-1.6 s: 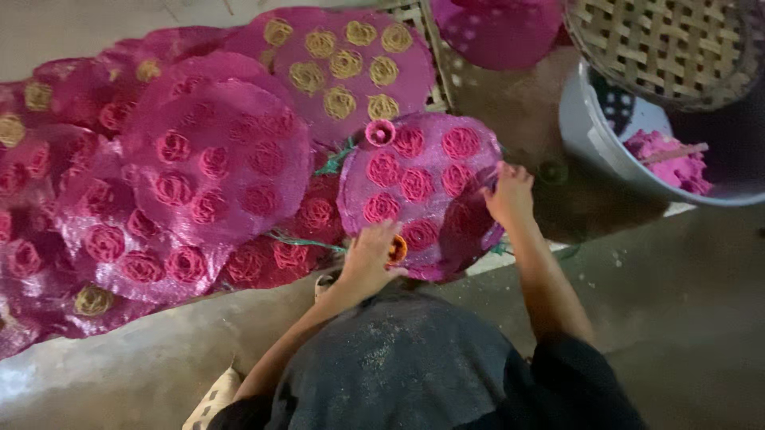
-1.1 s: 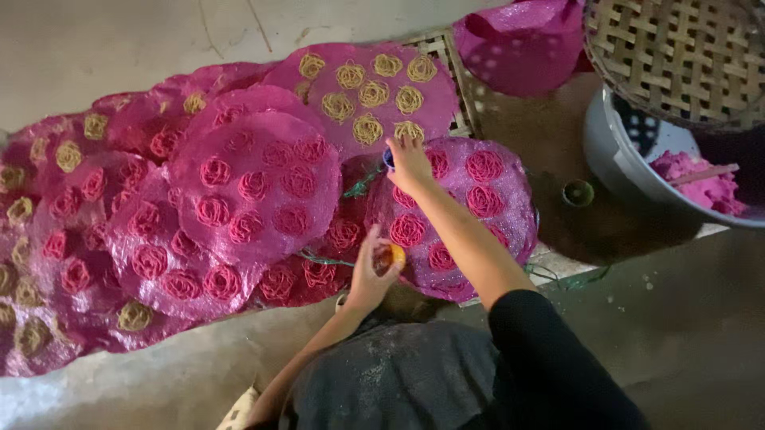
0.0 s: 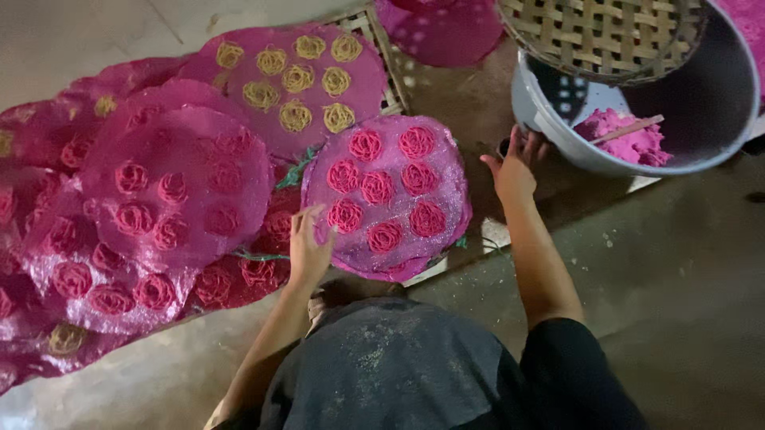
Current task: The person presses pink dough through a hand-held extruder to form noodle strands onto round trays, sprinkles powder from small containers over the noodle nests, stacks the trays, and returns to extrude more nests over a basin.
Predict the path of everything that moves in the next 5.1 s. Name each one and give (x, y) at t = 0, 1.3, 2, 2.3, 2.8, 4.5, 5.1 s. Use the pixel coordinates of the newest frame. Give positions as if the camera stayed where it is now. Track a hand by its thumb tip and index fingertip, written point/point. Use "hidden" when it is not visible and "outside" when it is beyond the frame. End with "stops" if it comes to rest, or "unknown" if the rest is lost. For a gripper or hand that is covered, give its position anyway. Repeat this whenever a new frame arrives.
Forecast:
pink mesh sheet with dark pink steamed nests: (385, 197) (224, 194) (239, 212) (246, 216) (234, 211) hidden hidden
woven bamboo tray with green string handles: hidden (396, 185) (436, 192) (522, 230) outside outside outside
small dark blue plastic cup: (507, 148) (520, 150) (520, 150) (520, 150) (520, 150) outside (690, 35)
left hand: (334, 228)/(321, 205) (154, 158)/(152, 144) (264, 245)/(266, 229) (305, 237)/(305, 221) (472, 194)/(459, 157) outside outside
right hand: (480, 156)/(519, 121) (384, 222)/(388, 208) (499, 246)/(501, 246) (612, 343)/(628, 331) outside outside outside

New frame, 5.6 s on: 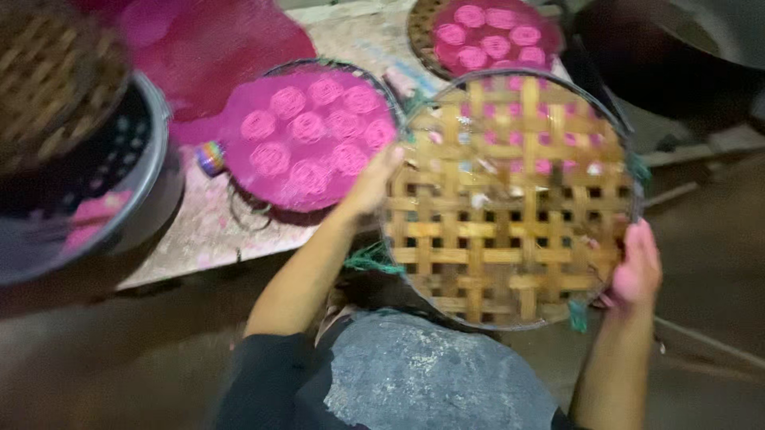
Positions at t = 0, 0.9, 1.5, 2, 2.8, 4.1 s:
woven bamboo tray with green string handles: (512, 201) (482, 230) (370, 177) (372, 167) (343, 172) (341, 174)
magenta mesh sheet with ten noodle nests: (307, 137) (299, 127) (304, 132) (352, 142) (318, 147) (298, 137)
left hand: (397, 149)/(412, 139) (339, 162)/(334, 156) (354, 167)/(356, 157) (218, 141)/(206, 135) (281, 213)/(237, 178) (191, 251)/(184, 243)
right hand: (653, 232)/(632, 217) (578, 246)/(567, 236) (416, 175)/(413, 165) (447, 169)/(435, 158) (409, 178)/(405, 159) (420, 169)/(413, 166)

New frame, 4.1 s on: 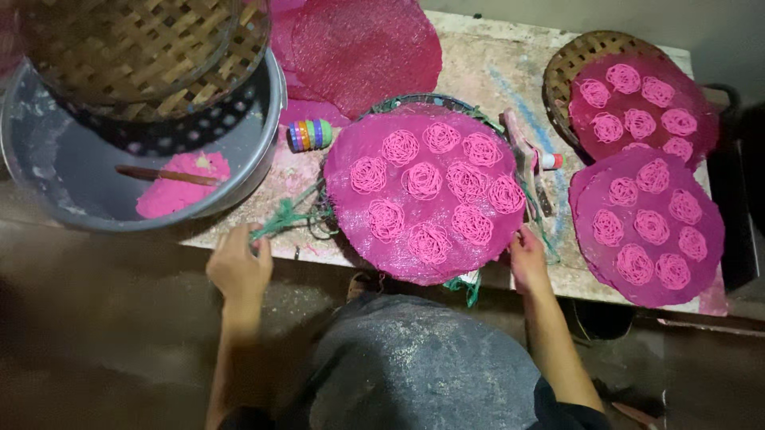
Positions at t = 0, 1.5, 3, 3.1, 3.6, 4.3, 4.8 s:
small orange plastic cup: (305, 136) hidden (396, 124) (397, 122) stops
small pink plastic cup: (300, 136) hidden (398, 122) (409, 126) (476, 152) (506, 195) (495, 213)
small green plastic cup: (325, 134) hidden (345, 232) (339, 233) (372, 250) (365, 228) (365, 228)
small dark blue plastic cup: (293, 137) hidden (406, 119) (402, 116) (496, 155) (516, 194) (342, 117)
left hand: (260, 238)/(256, 228) (275, 250)/(273, 240) (355, 255)/(350, 218) (356, 259)/(340, 220) (384, 281)/(370, 228) (364, 270)/(337, 225) (272, 239)/(239, 220)
right hand: (510, 229)/(503, 222) (316, 124)/(308, 107) (402, 143)/(409, 101) (403, 139)/(413, 100) (483, 179)/(492, 140) (496, 215)/(516, 172) (336, 110)/(342, 82)

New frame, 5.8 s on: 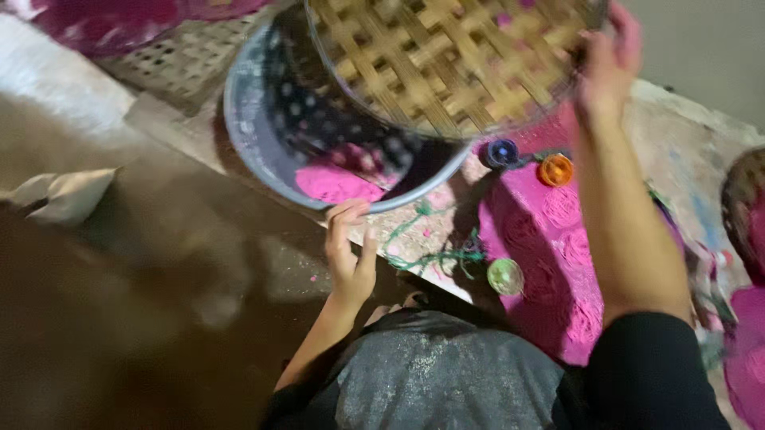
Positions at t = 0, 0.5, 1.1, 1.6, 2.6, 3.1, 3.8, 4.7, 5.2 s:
round woven bamboo tray: (460, 54) (610, 294) (599, 294) (573, 347) stops
magenta mesh sheet with eight noodle nests: outside outside outside outside outside outside (603, 258) stops
small dark blue plastic cup: (500, 153) (500, 153) (500, 153) (500, 153) (500, 153) (500, 153) (500, 153) (466, 174) (532, 226)
left hand: (373, 228)/(365, 204) (477, 244)/(472, 219) (461, 240)/(456, 216) (759, 357)/outside (755, 316)/(745, 303) (683, 211)/(675, 209) (422, 205)/(416, 194) (480, 183)/(471, 151) (537, 245)/(496, 174)
right hand: (597, 27)/outside (691, 363)/(711, 348) (651, 357)/(680, 341) outside outside outside (689, 220)/(685, 208) (676, 224)/(671, 215) (525, 211)/(517, 199)

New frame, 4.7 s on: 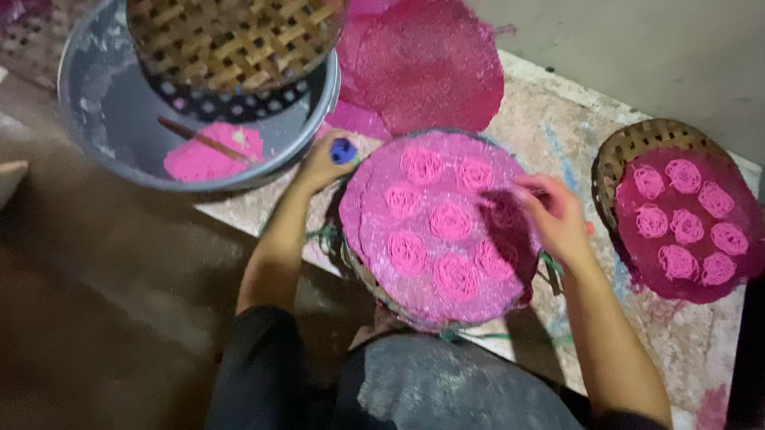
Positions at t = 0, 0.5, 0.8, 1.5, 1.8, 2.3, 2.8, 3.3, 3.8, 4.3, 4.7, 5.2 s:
round woven bamboo tray with blue rim binding: (233, 33) (233, 33) (233, 33) (233, 33) (233, 33) (296, 40) (461, 221) (445, 236) stops
red mesh sheet with eight noodle nests: (686, 223) (686, 223) (686, 223) (686, 223) (686, 223) (686, 223) (686, 223) (686, 223) (662, 229) (649, 229) (643, 228) (659, 177)
small dark blue plastic cup: (343, 150) (366, 195) (403, 137) (532, 199) (533, 216) (533, 216) hidden hidden hidden hidden hidden hidden
small dark blue plastic cup: hidden (364, 207) (396, 147) (394, 152) (394, 152) (394, 152) hidden hidden hidden hidden hidden hidden
small green plastic cup: hidden hidden (369, 250) (380, 277) (380, 277) (380, 277) hidden hidden hidden hidden hidden hidden
left hand: (361, 161)/(350, 129) (380, 214)/(311, 142) (380, 265)/(327, 198) (346, 258)/(308, 206) (210, 93)/(174, 83) (252, 59)/(230, 32) (351, 231)/(346, 192) (324, 221)/(301, 192) (608, 218)/(617, 197) (621, 170)/(610, 162) (623, 169)/(609, 164) (617, 123)/(614, 101)
right hand: (518, 193)/(516, 185) (373, 183)/(366, 171) (409, 127)/(410, 122) (542, 190)/(542, 183) (550, 209)/(555, 196) (574, 217)/(576, 200) (557, 259)/(571, 229) (525, 274)/(548, 244) (755, 272)/outside (731, 268)/(758, 262) (734, 260)/(739, 265) outside

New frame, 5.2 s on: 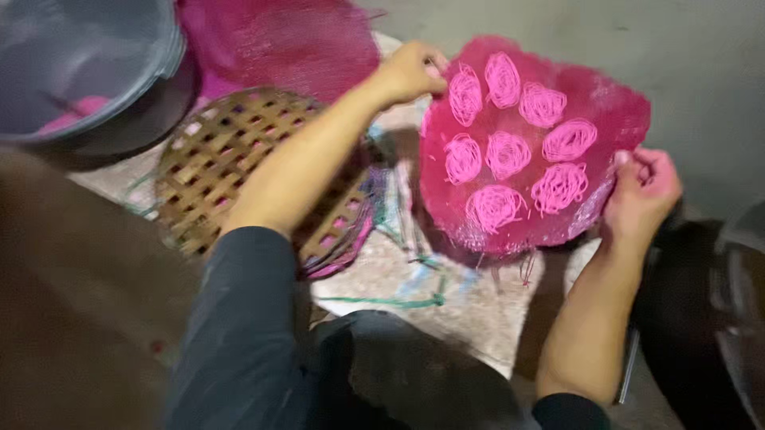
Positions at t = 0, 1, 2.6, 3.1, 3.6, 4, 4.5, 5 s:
round woven bamboo tray with blue rim binding: (257, 179) (257, 179) hidden hidden outside outside stops
red mesh sheet with eight noodle nests: (526, 149) (335, 170) hidden hidden outside outside stops
left hand: (450, 88)/(449, 67) (182, 176)/(164, 145) unknown
right hand: (620, 155)/(627, 155) (421, 241)/(428, 206) unknown

